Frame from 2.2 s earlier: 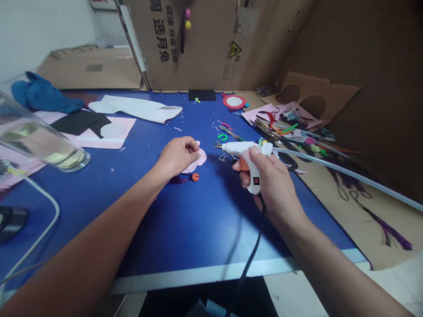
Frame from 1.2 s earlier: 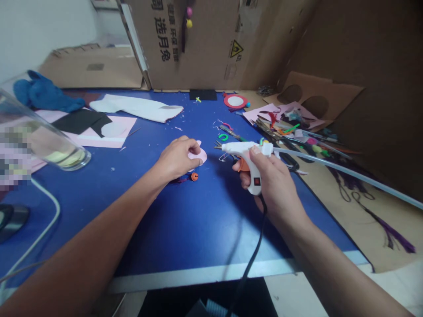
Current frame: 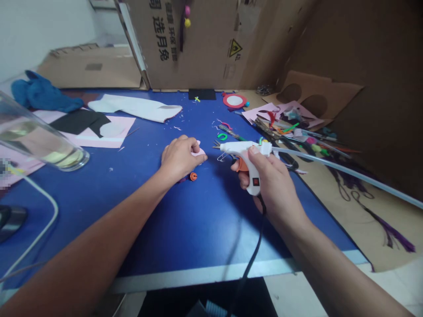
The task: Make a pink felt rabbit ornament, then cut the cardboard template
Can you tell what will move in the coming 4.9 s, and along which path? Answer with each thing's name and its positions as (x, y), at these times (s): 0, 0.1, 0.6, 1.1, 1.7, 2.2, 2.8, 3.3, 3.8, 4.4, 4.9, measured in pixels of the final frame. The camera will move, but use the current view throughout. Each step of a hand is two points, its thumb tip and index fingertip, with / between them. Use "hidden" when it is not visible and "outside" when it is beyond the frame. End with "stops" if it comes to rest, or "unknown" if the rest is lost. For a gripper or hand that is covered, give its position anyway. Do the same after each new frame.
white hot glue gun: (249, 156) (249, 156) (247, 157) (243, 159) (242, 162) (234, 168) (226, 170) (225, 169) stops
left hand: (204, 157)/(197, 155) (204, 156)/(197, 155) (194, 154)/(196, 152) (187, 161)/(189, 161) (192, 166)/(191, 164) (184, 162)/(191, 161) (183, 162)/(192, 162) (183, 162)/(192, 162) (182, 164)/(192, 163) (184, 165)/(192, 162) (185, 164)/(192, 162)
right hand: (250, 142)/(234, 166) (250, 141)/(234, 166) (249, 142)/(235, 167) (239, 147)/(233, 170) (236, 149)/(228, 172) (225, 157)/(224, 181) (216, 161)/(216, 183) (216, 160)/(216, 180) (213, 159)/(216, 182) stops

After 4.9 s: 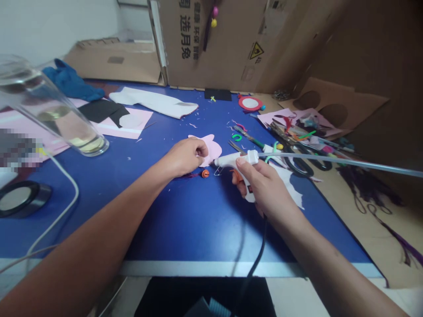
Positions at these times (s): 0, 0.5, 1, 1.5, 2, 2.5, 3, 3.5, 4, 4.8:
white hot glue gun: (243, 165) (243, 164) (243, 165) (245, 164) (246, 163) (255, 164) (259, 162) stops
right hand: (235, 155)/(235, 180) (236, 155)/(236, 181) (236, 155)/(236, 180) (237, 154)/(237, 179) (238, 154)/(238, 178) (251, 152)/(241, 171) (257, 149)/(246, 166) (257, 147)/(246, 170) (258, 147)/(245, 168) (254, 149)/(244, 168)

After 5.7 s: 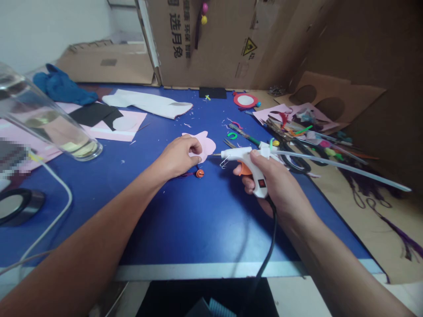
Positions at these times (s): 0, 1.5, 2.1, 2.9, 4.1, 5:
left hand: (197, 158)/(199, 155) (203, 157)/(199, 156) (198, 159)/(198, 155) (201, 158)/(199, 156) (201, 155)/(209, 154) (203, 156)/(209, 154)

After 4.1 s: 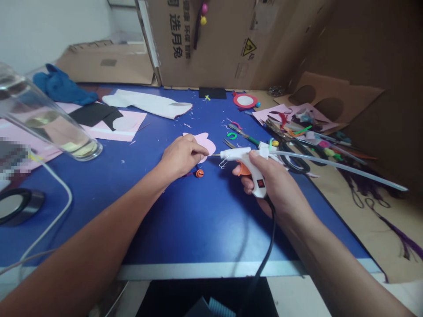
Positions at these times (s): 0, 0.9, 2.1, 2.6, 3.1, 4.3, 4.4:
pink felt rabbit ornament with orange bell and tassel: (204, 145) (204, 145) (204, 145) (204, 146) (204, 147) (195, 150) (195, 150)
left hand: (201, 155)/(209, 154) (203, 156)/(209, 154) (202, 158)/(209, 154) (201, 157)/(209, 151) (201, 154)/(206, 146) (182, 129)/(186, 123) (181, 125)/(184, 121)

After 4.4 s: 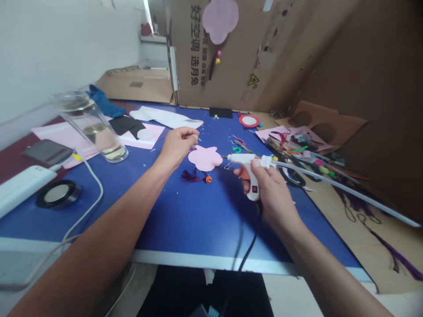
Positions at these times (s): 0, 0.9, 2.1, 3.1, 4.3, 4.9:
white hot glue gun: (252, 168) (159, 166) (159, 168) (144, 164) stops
pink felt rabbit ornament with orange bell and tassel: (206, 158) (206, 158) (206, 158) (206, 158) (205, 157) (210, 146)
left hand: (197, 139)/(200, 136) (176, 84)/(180, 74) (149, 161)/(154, 151) (140, 164)/(145, 148) (203, 175)/(209, 175) (212, 140)/(210, 138)
right hand: (252, 157)/(239, 171) (157, 172)/(156, 160) (221, 144)/(223, 137) (223, 145)/(224, 138) (224, 146)/(225, 140) (218, 156)/(214, 143)

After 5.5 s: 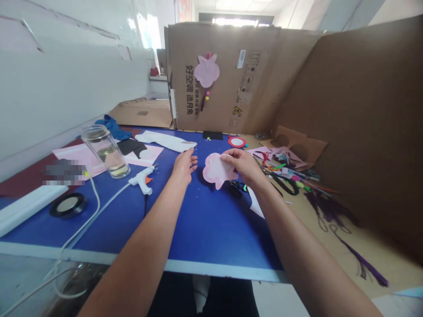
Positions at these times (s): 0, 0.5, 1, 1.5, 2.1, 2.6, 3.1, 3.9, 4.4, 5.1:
pink felt rabbit ornament with orange bell and tassel: (219, 170) (230, 181) (222, 154) (225, 157) (223, 156) (214, 149) (219, 150) stops
left hand: (195, 146)/(194, 153) (216, 163)/(215, 160) (212, 160)/(207, 161) (218, 159)/(211, 164) (219, 161)/(216, 164) (212, 156)/(208, 158) (215, 156)/(211, 160) (213, 155)/(208, 162) stops
right hand: (220, 157)/(223, 158) (226, 166)/(228, 163) (239, 148)/(238, 149) (230, 157)/(231, 155) (231, 155)/(233, 155) (217, 162)/(218, 163) (217, 162)/(220, 168) (224, 155)/(222, 163) (217, 161)/(220, 168) (217, 162)/(221, 170)

